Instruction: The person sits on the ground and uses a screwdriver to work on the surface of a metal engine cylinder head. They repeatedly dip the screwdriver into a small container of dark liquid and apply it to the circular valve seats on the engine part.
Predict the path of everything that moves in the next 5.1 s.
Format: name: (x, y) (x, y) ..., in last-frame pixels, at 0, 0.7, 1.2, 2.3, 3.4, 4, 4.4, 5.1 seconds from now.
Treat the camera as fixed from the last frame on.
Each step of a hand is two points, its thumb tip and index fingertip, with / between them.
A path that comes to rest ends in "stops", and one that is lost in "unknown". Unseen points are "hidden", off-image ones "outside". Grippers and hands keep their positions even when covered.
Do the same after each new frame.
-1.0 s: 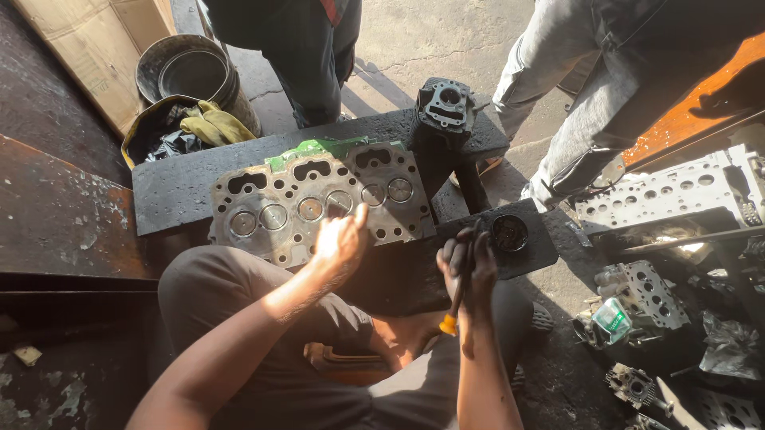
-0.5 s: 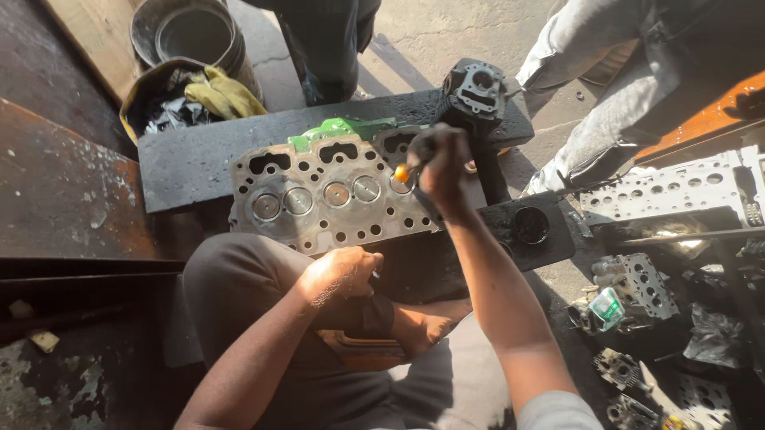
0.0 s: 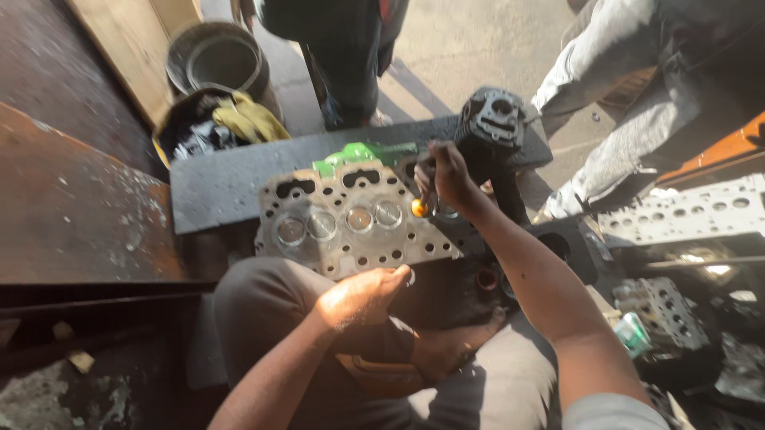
dark stick tool with orange tip: (427, 185) (409, 184) (415, 187) (450, 176) (492, 223) (510, 258) (503, 274) hidden
metal engine valve: hidden hidden hidden (423, 205) (429, 260) (422, 264) (405, 266) (392, 233)
dark gray rag: hidden hidden hidden hidden (457, 314) (457, 314) (457, 314) (414, 312)
left hand: (383, 305)/(402, 277) (392, 290)/(412, 255) (386, 273)/(401, 258) (390, 235)/(378, 231) (425, 276)/(411, 267) (435, 280)/(445, 249) (405, 258)/(411, 260) (399, 237)/(393, 229)
right hand: (435, 143)/(434, 167) (397, 153)/(416, 176) (411, 175)/(408, 182) (445, 161)/(442, 166) (504, 207)/(487, 222) (564, 244)/(550, 256) (453, 267)/(448, 279) (416, 292)/(424, 289)

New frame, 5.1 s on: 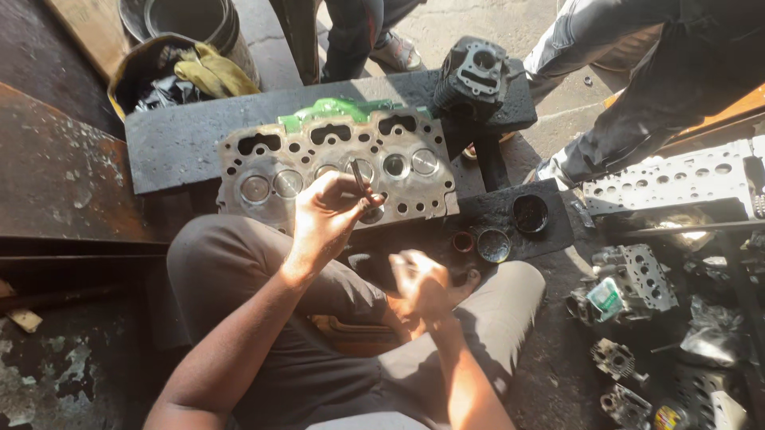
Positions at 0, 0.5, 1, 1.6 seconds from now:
metal engine valve: (365, 193) (367, 196) (377, 209) (377, 226)
dark gray rag: (380, 270) (399, 248) (413, 230) (378, 256)
left hand: (372, 198)/(366, 189) (380, 213)/(382, 199) (389, 224)/(383, 213) (365, 223)/(379, 210)
right hand: (394, 257)/(403, 254) (422, 256)/(417, 238) (398, 261)/(415, 211) (376, 274)/(370, 245)

